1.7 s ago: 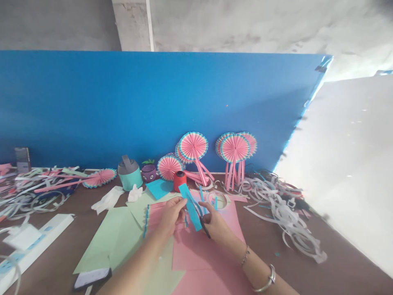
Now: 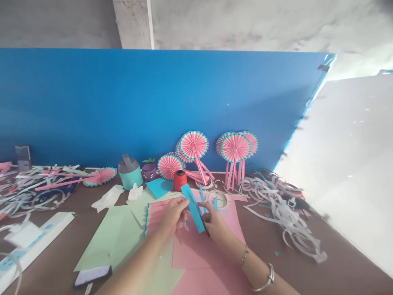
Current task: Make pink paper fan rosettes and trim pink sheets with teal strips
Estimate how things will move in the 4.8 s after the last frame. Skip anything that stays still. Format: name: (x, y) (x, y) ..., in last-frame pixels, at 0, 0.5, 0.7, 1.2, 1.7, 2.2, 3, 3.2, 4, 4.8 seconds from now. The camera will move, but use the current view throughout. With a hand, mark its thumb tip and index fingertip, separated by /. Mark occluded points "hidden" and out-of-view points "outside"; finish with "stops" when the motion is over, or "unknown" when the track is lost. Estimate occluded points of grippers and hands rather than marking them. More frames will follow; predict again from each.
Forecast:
teal paper piece: (193, 209) (193, 209) (193, 209) (195, 213) (195, 214) (194, 211) (182, 193) (177, 189) (179, 191) (180, 192)
left hand: (192, 199)/(188, 208) (191, 199)/(187, 208) (191, 199)/(186, 209) (194, 203)/(190, 211) (195, 204)/(191, 213) (193, 202)/(188, 212) (183, 192)/(183, 202) stops
right hand: (199, 222)/(196, 207) (199, 222)/(196, 208) (201, 222)/(197, 205) (201, 221)/(199, 204) (202, 221)/(199, 204) (198, 214)/(200, 206) (198, 219)/(197, 211) (194, 225)/(194, 218) stops

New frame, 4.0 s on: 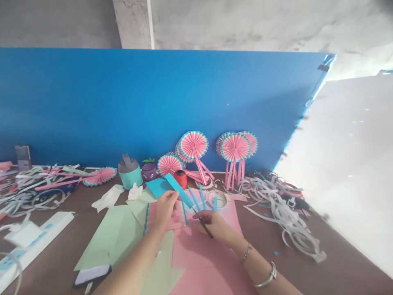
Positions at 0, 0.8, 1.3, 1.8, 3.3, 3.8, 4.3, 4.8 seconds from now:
teal paper piece: (179, 191) (180, 191) (180, 191) (180, 191) (182, 194) (186, 196) stops
left hand: (179, 191)/(179, 200) (180, 191)/(180, 201) (180, 191)/(179, 200) (179, 191)/(179, 200) (181, 192)/(180, 201) (187, 196)/(185, 205) stops
right hand: (194, 226)/(193, 221) (194, 226)/(192, 220) (195, 226)/(193, 221) (198, 225)/(193, 221) (198, 226)/(194, 223) (199, 225)/(194, 221) (199, 224)/(194, 211) (198, 224)/(197, 204)

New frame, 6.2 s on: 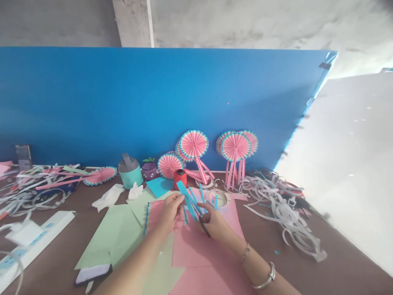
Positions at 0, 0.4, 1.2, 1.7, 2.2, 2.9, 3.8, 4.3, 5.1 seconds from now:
dark-handled scissors: (201, 220) (201, 219) (201, 218) (200, 220) (201, 220) (200, 220) (212, 207) (206, 215) (205, 211)
thin teal paper strip: hidden hidden hidden hidden hidden hidden (206, 215) (208, 198) (208, 198)
right hand: (200, 225)/(196, 206) (198, 224)/(197, 206) (197, 223)/(196, 207) (199, 226)/(195, 208) (201, 227)/(195, 206) (200, 225)/(195, 207) (205, 202)/(206, 201) (199, 219)/(197, 207) (200, 218)/(197, 210)

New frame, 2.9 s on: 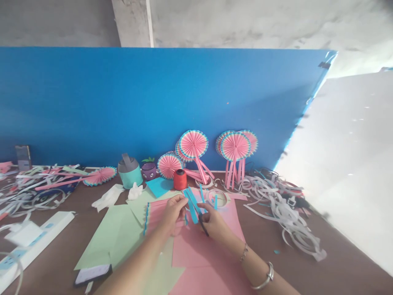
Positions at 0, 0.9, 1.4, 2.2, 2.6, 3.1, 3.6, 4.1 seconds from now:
dark-handled scissors: (200, 220) (212, 207) (206, 215) (205, 211) (200, 220) stops
teal paper piece: (191, 206) (184, 198) (187, 201) (185, 194) (180, 193) stops
thin teal paper strip: hidden (205, 215) (207, 198) stops
left hand: (190, 199)/(186, 206) (181, 191)/(180, 200) (183, 192)/(181, 200) (185, 194)/(183, 199) (179, 189)/(177, 197) stops
right hand: (200, 225)/(195, 207) (205, 202)/(205, 201) (199, 219)/(197, 207) (200, 218)/(197, 210) (192, 226)/(193, 219) (191, 227)/(193, 221) stops

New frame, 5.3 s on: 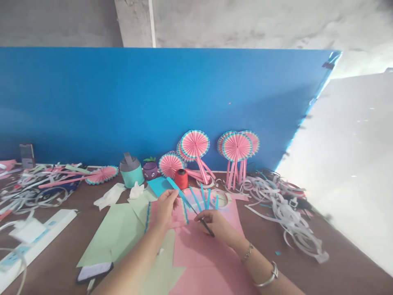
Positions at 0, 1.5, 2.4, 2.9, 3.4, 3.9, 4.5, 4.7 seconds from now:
teal paper piece: (180, 193) (182, 193) (184, 194) (186, 196) stops
left hand: (179, 190)/(177, 198) (183, 191)/(181, 197) (185, 193)/(183, 198) (186, 194)/(185, 200) (185, 193)/(184, 197) (186, 193)/(184, 198) (187, 194)/(185, 200) (185, 192)/(183, 197)

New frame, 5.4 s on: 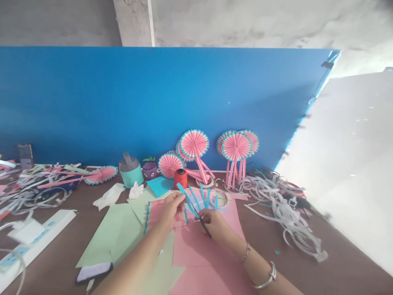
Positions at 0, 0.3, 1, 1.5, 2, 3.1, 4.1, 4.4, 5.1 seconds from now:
teal paper piece: (187, 198) (188, 199) (188, 199) (183, 197) (192, 207) (194, 207) stops

